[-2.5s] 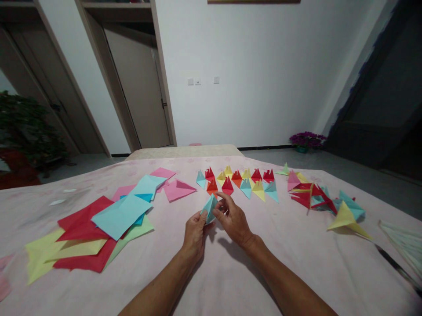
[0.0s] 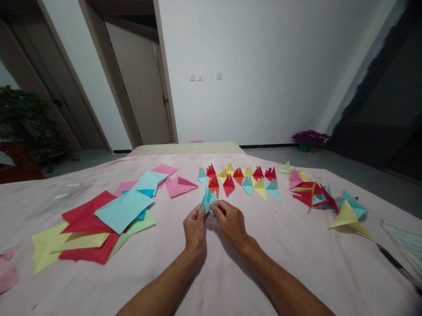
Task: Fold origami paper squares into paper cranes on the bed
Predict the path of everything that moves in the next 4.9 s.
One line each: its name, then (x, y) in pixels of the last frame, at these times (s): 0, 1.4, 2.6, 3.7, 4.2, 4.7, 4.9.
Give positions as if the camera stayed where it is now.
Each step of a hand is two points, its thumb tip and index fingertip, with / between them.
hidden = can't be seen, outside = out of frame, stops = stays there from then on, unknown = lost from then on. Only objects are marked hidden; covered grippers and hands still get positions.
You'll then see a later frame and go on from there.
light blue partly folded paper crane: (208, 201) (207, 202) (208, 201) (214, 207) (212, 204) (207, 203) (207, 204)
right hand: (213, 206)/(210, 208) (212, 210)/(212, 207) (213, 213)/(214, 195) (227, 201)/(220, 198) (227, 210)/(216, 200) (212, 218)/(210, 212) (211, 214)/(213, 214)

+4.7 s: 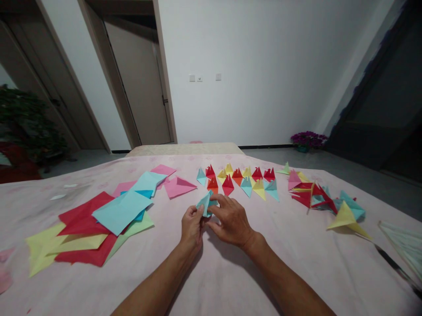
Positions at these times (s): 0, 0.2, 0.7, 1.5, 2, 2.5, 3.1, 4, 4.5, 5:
left hand: (205, 206)/(202, 209) (205, 205)/(202, 206) (207, 205)/(207, 201) (207, 206)/(203, 205) stops
right hand: (211, 219)/(209, 213) (210, 215)/(212, 215) (213, 213)/(215, 213) (217, 206)/(213, 196) (218, 204)/(218, 198) (212, 210)/(210, 205) (212, 212)/(208, 209) (216, 208)/(213, 205) (213, 209)/(215, 212) (212, 213)/(214, 214)

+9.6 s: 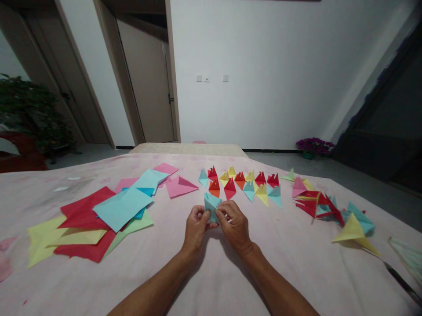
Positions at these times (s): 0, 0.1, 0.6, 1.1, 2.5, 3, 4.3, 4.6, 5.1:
right hand: (217, 210)/(216, 213) (217, 210)/(216, 212) (220, 209)/(218, 213) (217, 210)/(216, 214) (219, 208)/(226, 201) (218, 212)/(217, 205) (219, 213)/(218, 214) (220, 209)/(219, 212) (222, 207)/(221, 208)

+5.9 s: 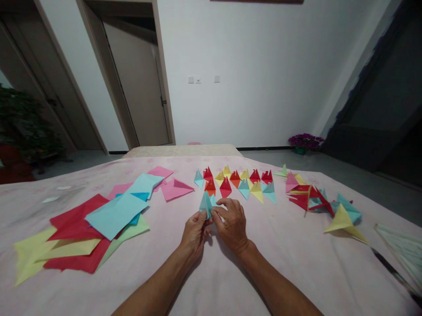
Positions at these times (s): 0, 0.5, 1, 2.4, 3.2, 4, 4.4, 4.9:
left hand: (208, 211)/(209, 212) (208, 210)/(210, 210) (207, 210)/(208, 209) (205, 206)/(209, 207) (204, 206)/(205, 210) (202, 204)/(203, 207) (204, 205)/(203, 209) (208, 210)/(206, 212)
right hand: (214, 211)/(212, 211) (214, 210)/(212, 212) (209, 210)/(214, 201) (211, 212)/(213, 204) (220, 212)/(214, 207) (218, 219)/(210, 207) (214, 210)/(212, 213) (215, 207)/(216, 205)

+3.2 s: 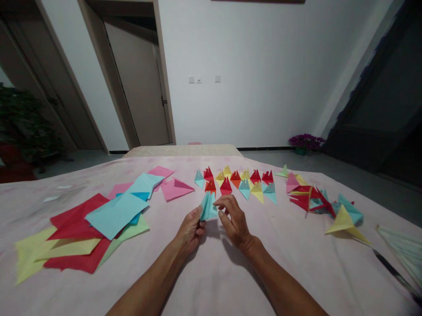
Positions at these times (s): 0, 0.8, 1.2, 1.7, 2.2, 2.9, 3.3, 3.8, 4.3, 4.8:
light blue partly folded paper crane: (208, 207) (206, 205) (208, 204) (208, 205) (207, 203) (207, 204) (204, 205) (208, 210) (208, 211) (207, 217)
left hand: (204, 206)/(205, 211) (202, 204)/(203, 207) (204, 206)/(203, 209) (209, 211)/(206, 212) (209, 211)/(208, 211) (209, 211)/(211, 208) (207, 210)/(209, 209) (208, 211)/(208, 211) stops
right hand: (220, 212)/(214, 207) (218, 220)/(210, 207) (214, 210)/(213, 213) (216, 207)/(216, 206) (213, 214)/(211, 209) (215, 209)/(212, 214) (213, 208)/(213, 206) (212, 208)/(213, 210) (213, 207)/(215, 209) (209, 213)/(211, 216)

